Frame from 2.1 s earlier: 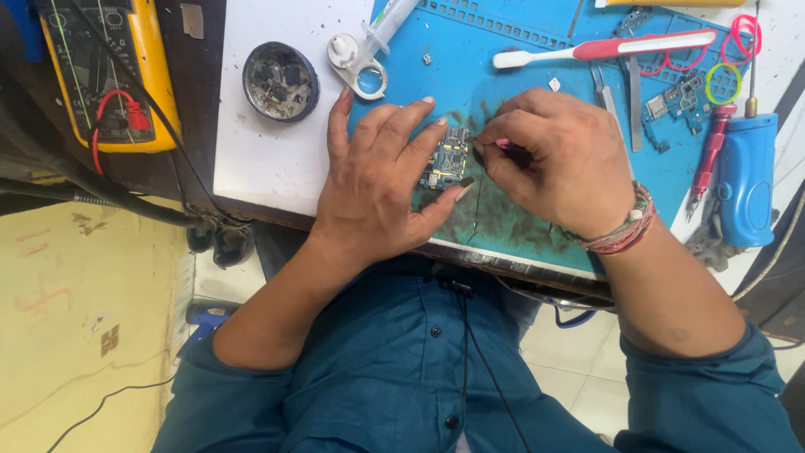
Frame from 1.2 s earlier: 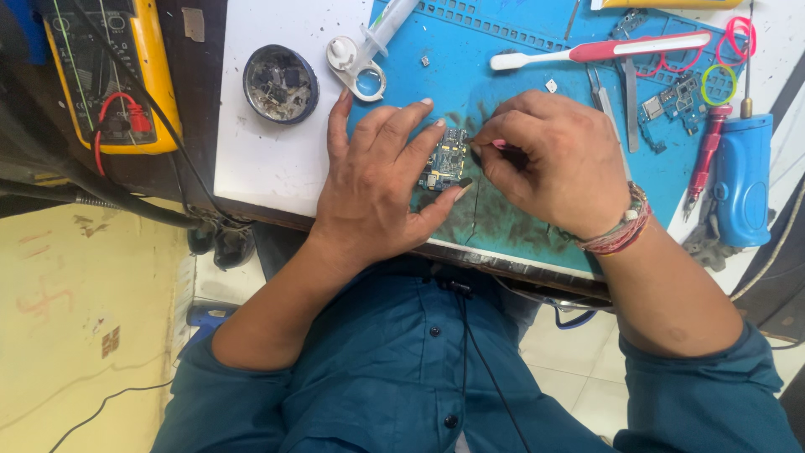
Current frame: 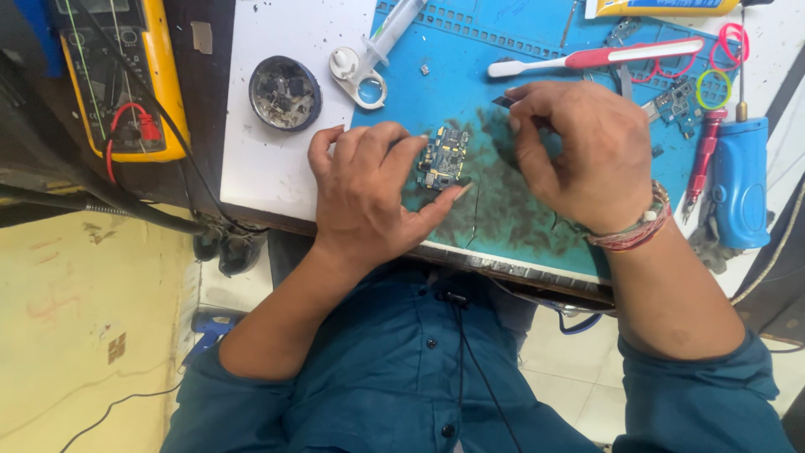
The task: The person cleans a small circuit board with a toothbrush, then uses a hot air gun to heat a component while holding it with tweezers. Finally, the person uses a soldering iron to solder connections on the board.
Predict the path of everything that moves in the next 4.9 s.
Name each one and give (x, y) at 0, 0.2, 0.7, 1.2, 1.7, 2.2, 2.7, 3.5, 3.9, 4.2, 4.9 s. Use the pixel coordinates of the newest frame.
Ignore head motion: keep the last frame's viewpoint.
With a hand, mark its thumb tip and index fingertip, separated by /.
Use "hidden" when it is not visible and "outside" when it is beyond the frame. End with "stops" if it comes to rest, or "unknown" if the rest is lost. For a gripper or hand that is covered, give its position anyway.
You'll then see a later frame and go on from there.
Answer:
white and pink toothbrush: (596, 58) (596, 58) (589, 63) (565, 124) (551, 142) (578, 94) (542, 120) (559, 119) (544, 125) (538, 127) (553, 113)
flat pink-handled blade tool: (516, 102) (539, 103) (598, 107) (655, 111) stops
left hand: (457, 193)/(418, 139) (446, 189)/(435, 133) (445, 192)/(434, 139) (438, 189)/(438, 149) (436, 195)/(439, 147) stops
right hand: (522, 116)/(529, 114) (546, 93)/(552, 95) (595, 83)/(585, 57) (514, 147)/(491, 135) (485, 171)/(465, 159) (509, 140)/(477, 126) (495, 162)/(466, 155) (495, 157)/(470, 146) (494, 165)/(469, 152) (492, 171)/(462, 156) (495, 159)/(471, 151)

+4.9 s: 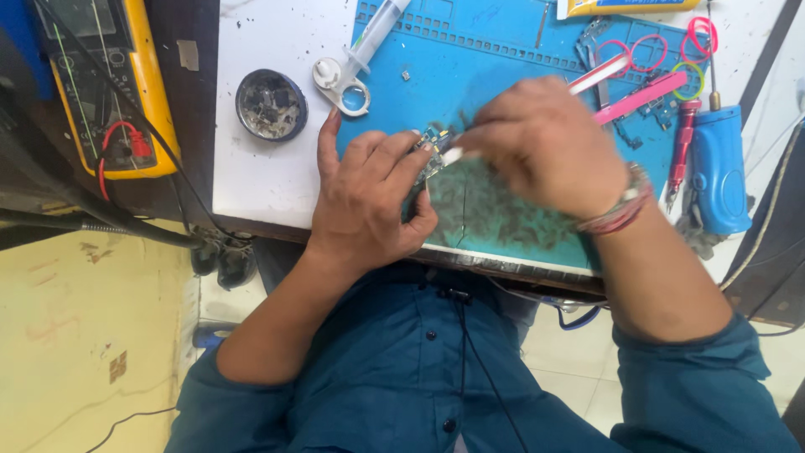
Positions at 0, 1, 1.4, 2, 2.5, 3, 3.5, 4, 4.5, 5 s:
white and pink toothbrush: (535, 111) (550, 110) (534, 122) (543, 115) (548, 127) (541, 132) (543, 140) (543, 140) (540, 139) (566, 117)
left hand: (422, 195)/(425, 149) (423, 195)/(425, 143) (421, 197)/(422, 134) (422, 195)/(418, 131) (433, 188)/(416, 129) (446, 194)/(429, 111) (442, 196)/(430, 116) stops
right hand: (482, 158)/(458, 151) (486, 151)/(464, 142) (477, 159)/(452, 146) (477, 151)/(457, 141) (485, 146)/(474, 132) (477, 147)/(467, 131) (471, 156)/(463, 143) (473, 156)/(465, 146) (469, 166)/(461, 157) (482, 115)/(484, 109)

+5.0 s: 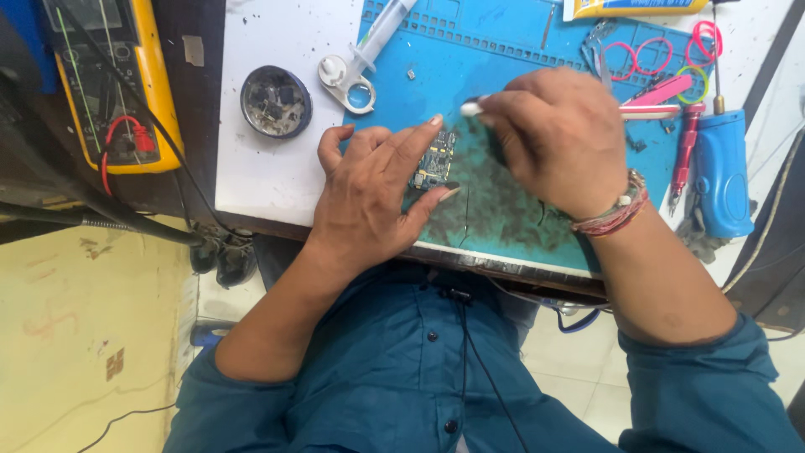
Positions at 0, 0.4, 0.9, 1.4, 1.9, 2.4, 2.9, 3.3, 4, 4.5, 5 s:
white and pink toothbrush: (571, 111) (611, 55) (615, 38) (606, 44) stops
metal tweezers: (578, 107) (578, 107) (576, 107) (573, 107) (533, 112) (613, 44) (565, 97) (564, 127) (538, 128) stops
right hand: (487, 113)/(489, 106) (590, 70)/(595, 66) (604, 75)/(617, 67) (571, 91)/(568, 89) (560, 93)/(579, 59) (575, 58)/(571, 62) (512, 109)/(519, 107) (490, 140)/(486, 125) (477, 152)/(474, 137) (476, 152)/(474, 137) (475, 145)/(474, 131)

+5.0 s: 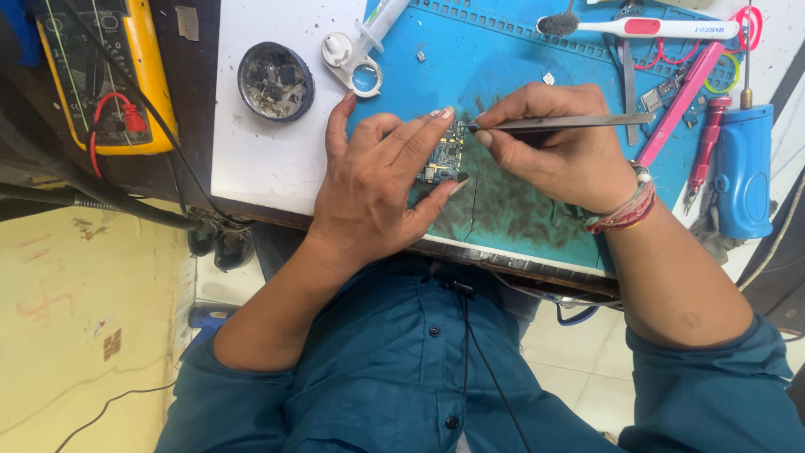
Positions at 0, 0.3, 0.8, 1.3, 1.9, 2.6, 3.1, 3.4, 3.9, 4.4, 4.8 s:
metal tweezers: (561, 122) (561, 122) (563, 122) (566, 114) (559, 111) (706, 56) (586, 86) (560, 82) (542, 81) (535, 123) (517, 194)
tiny silver component: (420, 55) (420, 55) (420, 55) (420, 55) (420, 55) (420, 55) (420, 55) (428, 65) (442, 79) (443, 85) (451, 124)
left hand: (454, 189)/(447, 109) (453, 188)/(448, 109) (455, 190)/(447, 111) (452, 189)/(447, 111) (305, 126)/(219, 73) (314, 119)/(241, 77) (412, 117)/(398, 68) (424, 112)/(425, 78) (410, 124)/(429, 88) (370, 164)/(370, 132) (1, 175)/(88, 140)
right hand: (486, 139)/(486, 124) (487, 137)/(488, 122) (488, 136)/(490, 124) (490, 124)/(493, 110) (494, 119)/(494, 95) (613, 38)/(615, 34) (524, 88)/(532, 71) (505, 89)/(514, 64) (489, 89)/(496, 67) (495, 117)/(494, 108) (502, 173)/(484, 179)

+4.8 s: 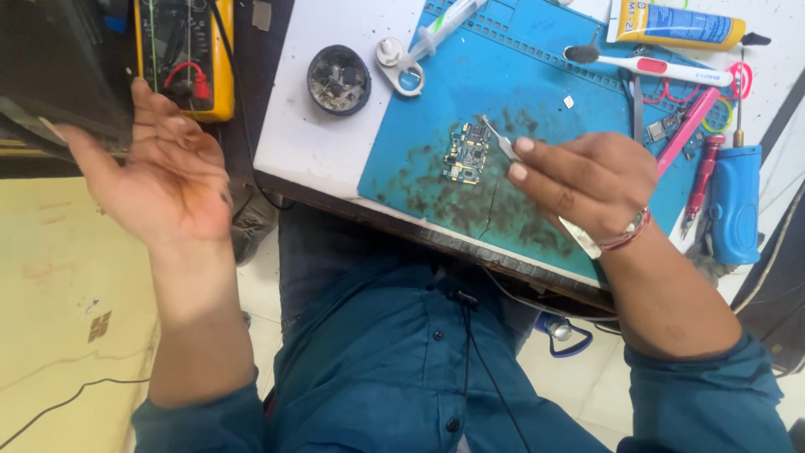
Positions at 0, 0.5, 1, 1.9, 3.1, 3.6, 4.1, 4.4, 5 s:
metal tweezers: (538, 186) (536, 189) (587, 135) (568, 139) stops
black and yellow hot air gun: (57, 57) (68, 42) (14, 143) (356, 156) (428, 114) stops
left hand: (59, 130)/(144, 107) (53, 72)/(113, 64) outside/(21, 146) (356, 130)/(337, 149) (465, 76)/(447, 110) (464, 74)/(446, 108) (464, 75)/(448, 106) (466, 77)/(449, 106) (460, 77)/(446, 106)
right hand: (525, 168)/(510, 170) (517, 175)/(511, 172) (533, 125)/(547, 123) (520, 141)/(528, 135) (514, 142)/(523, 132) (514, 140)/(525, 131) stops

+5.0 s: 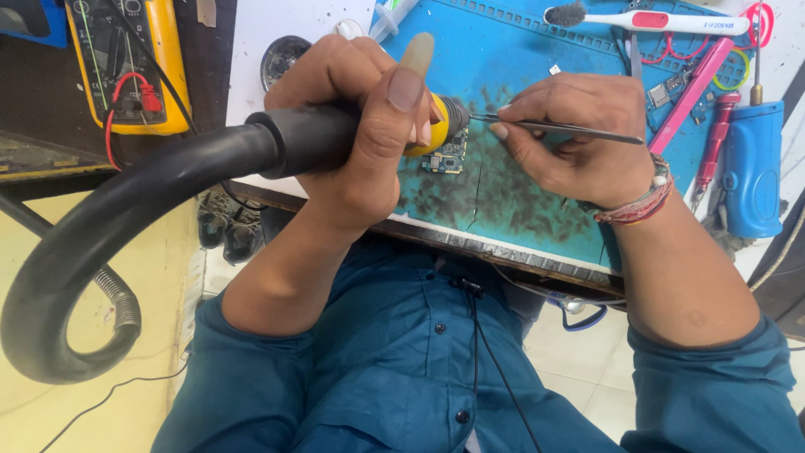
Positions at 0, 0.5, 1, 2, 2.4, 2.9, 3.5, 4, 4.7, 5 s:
metal tweezers: (556, 127) (556, 127) (556, 128) (556, 125) (557, 125) (556, 124) (559, 126) (561, 127) (559, 126) (570, 114)
black and yellow hot air gun: (353, 132) (356, 134) (357, 134) (356, 139) (357, 140) (357, 141) (358, 139) (360, 143) stops
tiny silver component: (470, 116) (471, 115) (472, 116) (473, 114) (474, 114) (472, 113) (474, 119) (474, 122) (472, 118) (479, 96)
left hand: (404, 80)/(396, 112) (407, 79)/(398, 114) (408, 81)/(396, 112) (402, 86)/(391, 117) (402, 90)/(391, 120) (400, 90)/(390, 119) (399, 87)/(388, 117) (403, 89)/(392, 119) (408, 96)/(397, 125) (402, 91)/(391, 123)
right hand: (500, 124)/(511, 114) (501, 124)/(510, 114) (502, 124)/(510, 114) (502, 123)/(510, 109) (503, 123)/(511, 110) (503, 122)/(514, 115) (504, 125)/(516, 118) (507, 128)/(515, 119) (503, 126)/(515, 117) (515, 107)/(526, 95)

